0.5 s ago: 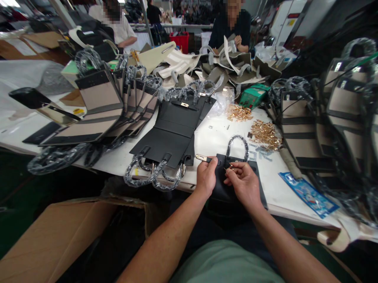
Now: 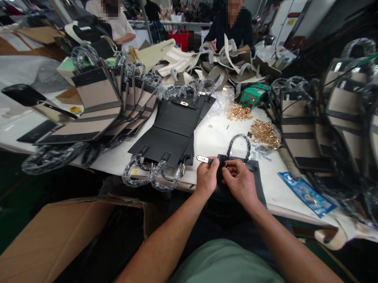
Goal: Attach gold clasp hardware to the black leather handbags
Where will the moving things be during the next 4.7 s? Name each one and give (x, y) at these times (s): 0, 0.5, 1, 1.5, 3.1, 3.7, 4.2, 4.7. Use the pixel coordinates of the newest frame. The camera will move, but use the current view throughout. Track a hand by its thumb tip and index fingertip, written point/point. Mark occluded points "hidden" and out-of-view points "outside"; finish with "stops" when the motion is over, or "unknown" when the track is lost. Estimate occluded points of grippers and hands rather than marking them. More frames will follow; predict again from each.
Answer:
black leather handbag with beige lining: (234, 187) (233, 188) (233, 188) (233, 186) (241, 187) (250, 199) (228, 192) (220, 187)
left hand: (218, 160)/(219, 160) (217, 160)/(221, 162) (218, 160)/(221, 161) (219, 161)/(223, 161) (225, 160)/(222, 160) (220, 152)/(224, 163) (245, 183)/(236, 165) (239, 181)/(228, 176)
right hand: (224, 168)/(225, 165) (224, 169)/(223, 167) (224, 168)/(223, 165) (224, 166)/(224, 162) (255, 174)/(253, 164) (281, 168)/(266, 164) (248, 169)/(242, 163) unknown

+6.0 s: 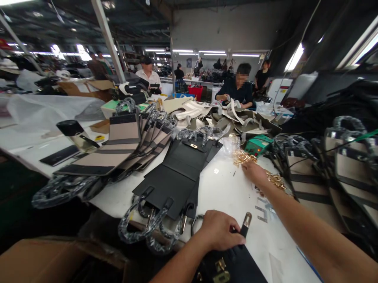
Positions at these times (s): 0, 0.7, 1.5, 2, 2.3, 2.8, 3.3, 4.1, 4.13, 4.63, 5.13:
black leather handbag with beige lining: (230, 269) outside outside outside outside outside outside outside outside outside outside
small gold hardware pin: hidden (262, 206) (246, 249) (241, 248) hidden hidden hidden hidden hidden hidden hidden
left hand: (247, 243)/(241, 232) (249, 244)/(241, 236) (249, 244)/(241, 238) (246, 242)/(242, 236) (243, 239)/(242, 236) (241, 239)/(242, 237) (240, 239)/(242, 236) (241, 234)/(240, 236) (242, 235)/(240, 236) (292, 281)/(279, 273) outside
right hand: (244, 167)/(242, 170) (263, 214)/(262, 206) (251, 259)/(246, 255) (247, 257)/(241, 249) (246, 258)/(237, 247) (242, 254)/(239, 251) (240, 252)/(237, 247) (241, 249)/(241, 246) (244, 251)/(242, 245) outside outside/(290, 259)

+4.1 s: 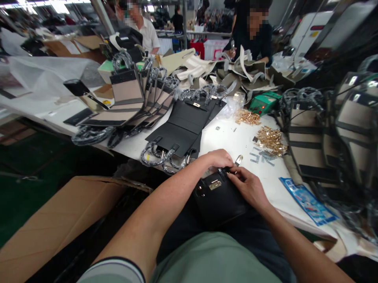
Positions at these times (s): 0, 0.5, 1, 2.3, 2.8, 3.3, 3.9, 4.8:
black leather handbag with beige lining: (220, 198) (227, 194) (235, 184) (121, 96) (116, 106) stops
left hand: (233, 168)/(231, 170) (262, 180)/(254, 179) (203, 211)/(201, 180) (124, 78)/(110, 67) (139, 103)/(132, 94) (187, 167)/(180, 146) (182, 164)/(182, 149) (191, 161)/(186, 146)
right hand: (232, 174)/(232, 173) (248, 199)/(240, 195) (286, 181)/(262, 164) unknown

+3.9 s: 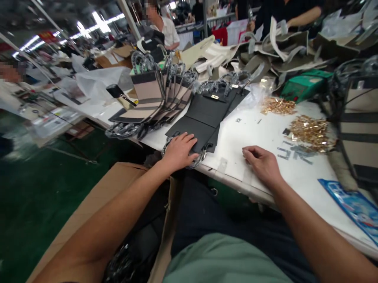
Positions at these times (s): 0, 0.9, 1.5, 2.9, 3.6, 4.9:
black leather handbag: (200, 122) (200, 122) (200, 122) (196, 123) (215, 144) (249, 171)
left hand: (197, 154)/(197, 141) (206, 153)/(202, 138) (206, 153)/(202, 138) (178, 130)/(170, 122) (193, 138)/(197, 125) (237, 133)/(233, 134)
right hand: (244, 151)/(243, 152) (243, 149)/(241, 151) (245, 148)/(243, 149) (240, 150)/(237, 154) (251, 124)/(228, 133) (278, 167)/(271, 163)

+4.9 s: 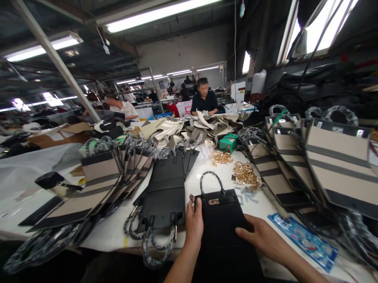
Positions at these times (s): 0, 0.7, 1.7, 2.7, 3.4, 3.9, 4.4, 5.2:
black leather handbag: (224, 236) (220, 224) (220, 243) (222, 242) (224, 245) (222, 244) (224, 242) (220, 224)
left hand: (200, 199)/(199, 198) (193, 200)/(199, 201) (192, 210)/(196, 209) (193, 213)/(198, 212) (197, 214)/(200, 210) (195, 213)/(199, 210) (201, 209)/(199, 207) (201, 205)/(203, 206)
right hand: (238, 226)/(234, 221) (214, 165)/(215, 167) (203, 213)/(205, 212) (203, 216)/(205, 212) (203, 215)/(203, 210) (202, 214)/(207, 208) (206, 198)/(211, 203) (213, 167)/(212, 163)

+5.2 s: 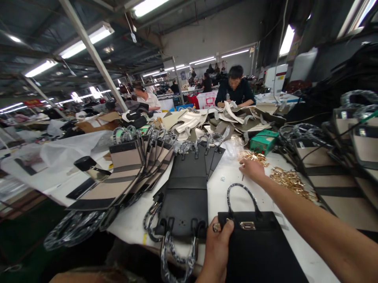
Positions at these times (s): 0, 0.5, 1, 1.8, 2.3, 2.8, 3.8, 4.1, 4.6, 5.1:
black leather handbag: (257, 250) (266, 278) outside outside outside outside outside outside outside outside
small gold hardware pin: hidden (252, 187) (249, 215) (277, 231) hidden hidden hidden hidden hidden hidden
left hand: (233, 221)/(233, 219) (235, 227)/(234, 223) (237, 229)/(236, 222) (239, 233)/(236, 227) (241, 232)/(238, 228) (244, 234)/(239, 228) (248, 244)/(240, 228) (224, 203)/(246, 216) (263, 236)/(266, 239) (266, 250)/(271, 246)
right hand: (241, 169)/(240, 164) (252, 189)/(252, 186) (256, 222)/(253, 219) (281, 232)/(278, 232) (274, 224)/(272, 228) (277, 229)/(276, 233) (272, 233)/(271, 234) (275, 234)/(274, 236) (288, 247)/(285, 249) (287, 259)/(284, 255)

